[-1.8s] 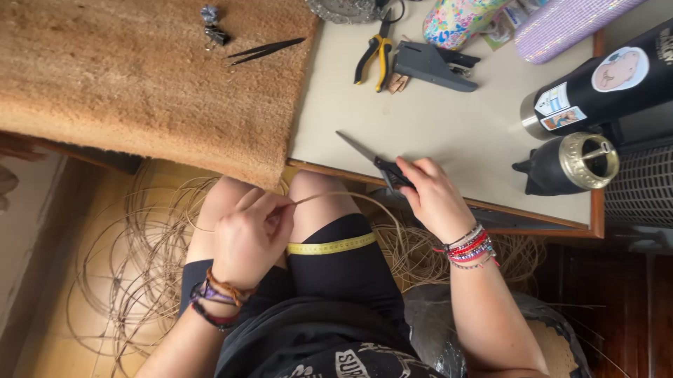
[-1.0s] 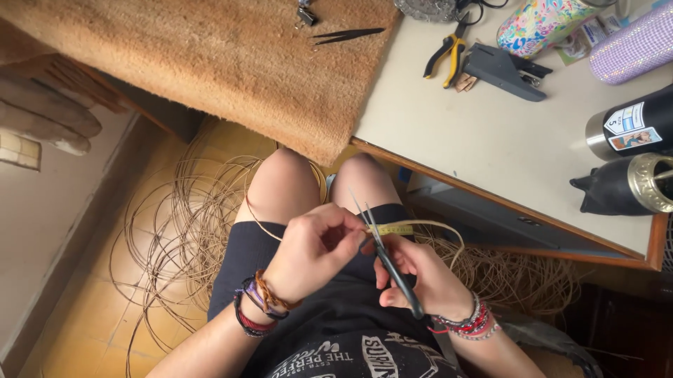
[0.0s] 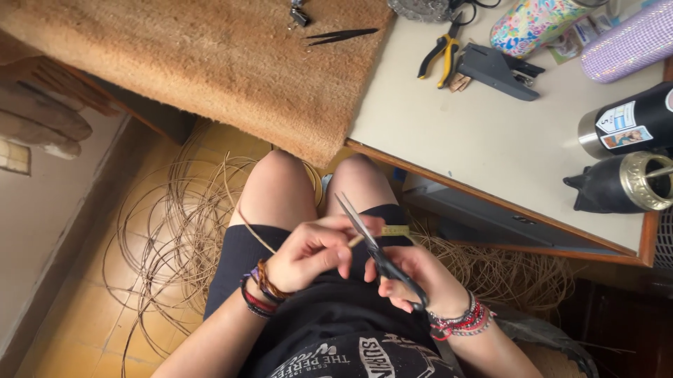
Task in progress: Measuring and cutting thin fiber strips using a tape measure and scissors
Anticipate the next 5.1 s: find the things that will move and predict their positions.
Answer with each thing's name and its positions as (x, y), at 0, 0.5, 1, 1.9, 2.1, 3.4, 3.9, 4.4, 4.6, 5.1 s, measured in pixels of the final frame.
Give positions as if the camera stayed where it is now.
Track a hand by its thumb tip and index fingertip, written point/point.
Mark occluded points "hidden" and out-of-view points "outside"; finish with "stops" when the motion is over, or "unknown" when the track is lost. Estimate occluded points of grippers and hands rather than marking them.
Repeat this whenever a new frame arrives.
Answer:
black-handled scissors: (376, 252) (416, 140) (417, 134) stops
bunch of thin tan fiber strips: (351, 244) (356, 221) (383, 213) (361, 226) (341, 231) (374, 258) (385, 263) (374, 263) (366, 246) (379, 262)
left hand: (347, 253)/(346, 277) (361, 231)/(345, 238) (385, 212)/(374, 213) (366, 233)/(381, 221) (308, 205)/(329, 205) (365, 269)/(359, 270) (394, 277)/(374, 267) (376, 299)/(371, 220) (320, 262)/(331, 259) (373, 271)/(363, 273)
right hand: (378, 287)/(371, 281) (432, 168)/(434, 146) (414, 189)/(399, 186) (371, 244)/(361, 260) (377, 246)/(363, 254) (394, 261)/(392, 262) (389, 265)/(396, 271) (395, 267)/(400, 269) (431, 253)/(426, 252) (391, 264)/(393, 264)

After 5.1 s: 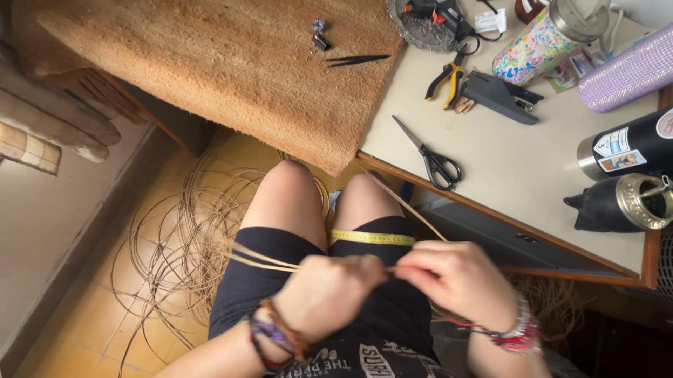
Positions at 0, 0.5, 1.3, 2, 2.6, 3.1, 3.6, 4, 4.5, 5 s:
black-handled scissors: (426, 152) (426, 152) (426, 152) (426, 152) (426, 152) (426, 152) (426, 152) (431, 156) (417, 221) (378, 251)
bunch of thin tan fiber strips: (387, 271) (384, 273) (338, 239) (334, 246) (346, 246) (376, 266) (376, 264) (345, 228) (341, 222) (350, 247)
left hand: (381, 279)/(371, 281) (393, 295)/(391, 247) (283, 259)/(288, 252) (314, 280)/(312, 231) (302, 257)/(291, 261) (380, 276)/(361, 275) (385, 272)/(364, 271) (341, 235)/(334, 244) (340, 226)/(335, 240) (348, 250)/(342, 261)
right hand: (398, 272)/(400, 274) (394, 272)/(397, 275) (440, 258)/(435, 255) (409, 256)/(406, 252) (421, 256)/(418, 253) (382, 269)/(383, 270) (381, 266)/(390, 272) (444, 183)/(448, 158) (419, 250)/(414, 226) (374, 295)/(356, 262)

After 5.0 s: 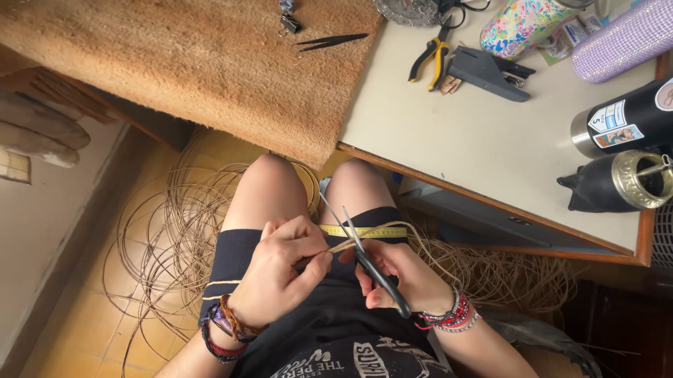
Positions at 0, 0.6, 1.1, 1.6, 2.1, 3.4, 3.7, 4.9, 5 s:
black-handled scissors: (362, 255) (375, 258) (400, 148) stops
bunch of thin tan fiber strips: (333, 250) (325, 244) (337, 232) (334, 194) (353, 205) (371, 250) (355, 206) (373, 221) (357, 202)
left hand: (331, 254)/(327, 264) (313, 251)/(323, 274) (329, 242)/(339, 262) (335, 202)/(358, 205) (351, 214)/(370, 203) (387, 261)/(382, 218) (265, 212)/(268, 204) (304, 194)/(304, 195) (244, 208)/(249, 202)
right hand: (361, 300)/(343, 263) (374, 271)/(355, 269) (422, 167)/(416, 149) (369, 221)/(355, 232) (352, 232)/(343, 236) (381, 246)/(384, 257) (452, 234)/(456, 246) (465, 242)/(461, 251) (492, 235)/(502, 254)

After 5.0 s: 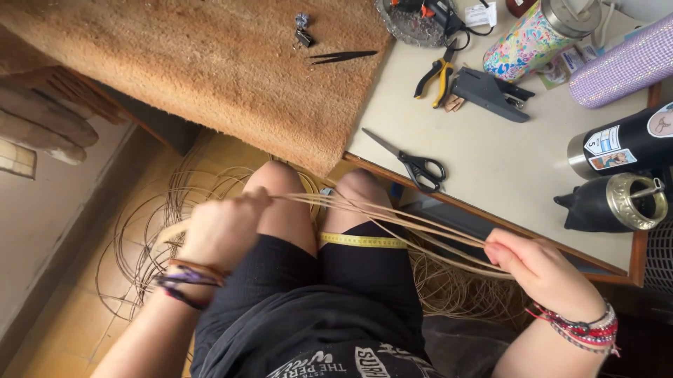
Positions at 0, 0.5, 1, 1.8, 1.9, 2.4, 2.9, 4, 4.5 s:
black-handled scissors: (405, 159) (405, 159) (405, 159) (405, 159) (405, 159) (405, 159) (405, 159) (405, 170) (385, 245)
bunch of thin tan fiber strips: (363, 210) (385, 221) (384, 254) (336, 227) (341, 239) (338, 223) (362, 244) (315, 204) (321, 208)
left hand: (254, 210)/(258, 205) (306, 223)/(298, 234) (348, 266)/(357, 262) (252, 230)/(233, 236) (286, 262)/(284, 234) (264, 225)/(256, 230) (331, 256)/(315, 255) (312, 212)/(308, 220) (317, 219)/(311, 222)
right hand: (493, 247)/(501, 266) (460, 254)/(458, 258) (417, 263)/(415, 263) (444, 250)/(445, 258) (424, 251)/(425, 251) (430, 250)/(431, 251) (418, 250)/(418, 257) (422, 198)/(422, 166) (379, 287)/(375, 258)

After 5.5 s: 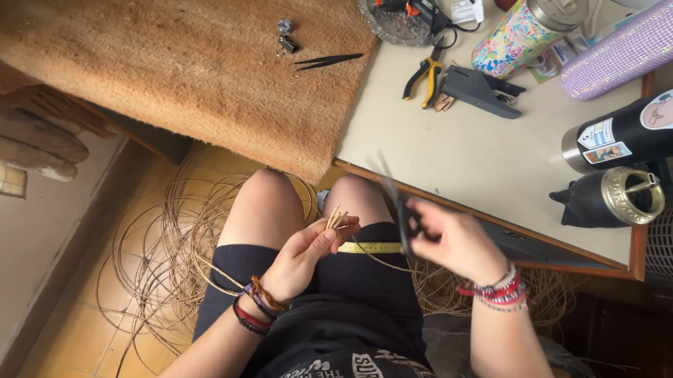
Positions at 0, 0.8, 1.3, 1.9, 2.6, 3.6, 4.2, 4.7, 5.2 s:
black-handled scissors: (402, 205) (416, 164) stops
bunch of thin tan fiber strips: (333, 224) (333, 195) (340, 210) (371, 232) (368, 231) (382, 263) (385, 267) (342, 221) (329, 212)
left hand: (338, 229)/(342, 257) (336, 202)/(356, 204) (343, 216)/(355, 236) (373, 243)/(377, 261) (368, 240)/(371, 261) (382, 267)/(380, 250) (397, 302)/(389, 244) (277, 225)/(276, 211) (254, 208)/(234, 216)
right hand: (410, 243)/(408, 202) (366, 237)/(357, 240) (372, 239)/(373, 236) (374, 232)/(364, 204) (378, 235)/(364, 194) (389, 267)/(396, 280) (391, 274)/(398, 281) (434, 258)/(446, 270) (460, 254)/(469, 273)

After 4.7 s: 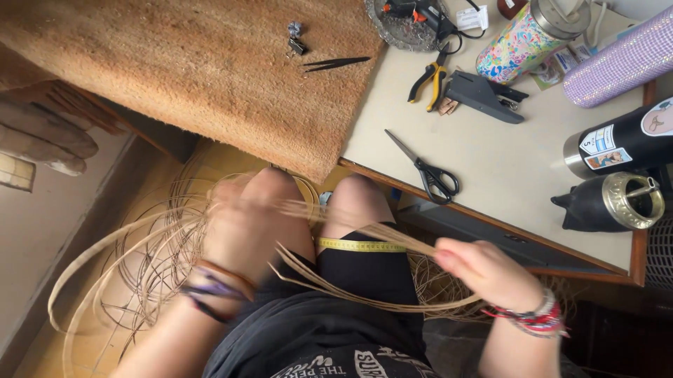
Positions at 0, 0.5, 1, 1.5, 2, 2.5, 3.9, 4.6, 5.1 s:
black-handled scissors: (421, 165) (421, 165) (421, 165) (421, 165) (421, 165) (421, 165) (421, 165) (423, 200) (394, 263)
bunch of thin tan fiber strips: (347, 218) (335, 209) (353, 217) (365, 243) (389, 258) (373, 251) (380, 244) (324, 208) (320, 218)
left hand: (284, 221)/(283, 207) (261, 204)/(241, 211) (266, 224)/(265, 228) (316, 240)/(322, 244) (374, 261)/(359, 261) (376, 276)/(376, 230) (382, 256)/(367, 253) (326, 216)/(323, 224) (324, 224)/(312, 236)
right hand: (437, 257)/(449, 270) (462, 254)/(472, 273) (464, 250)/(473, 268) (440, 256)/(438, 263) (408, 268)/(407, 267) (380, 265)/(394, 268) (397, 251)/(377, 238) (420, 227)/(425, 204) (407, 293)/(384, 289)

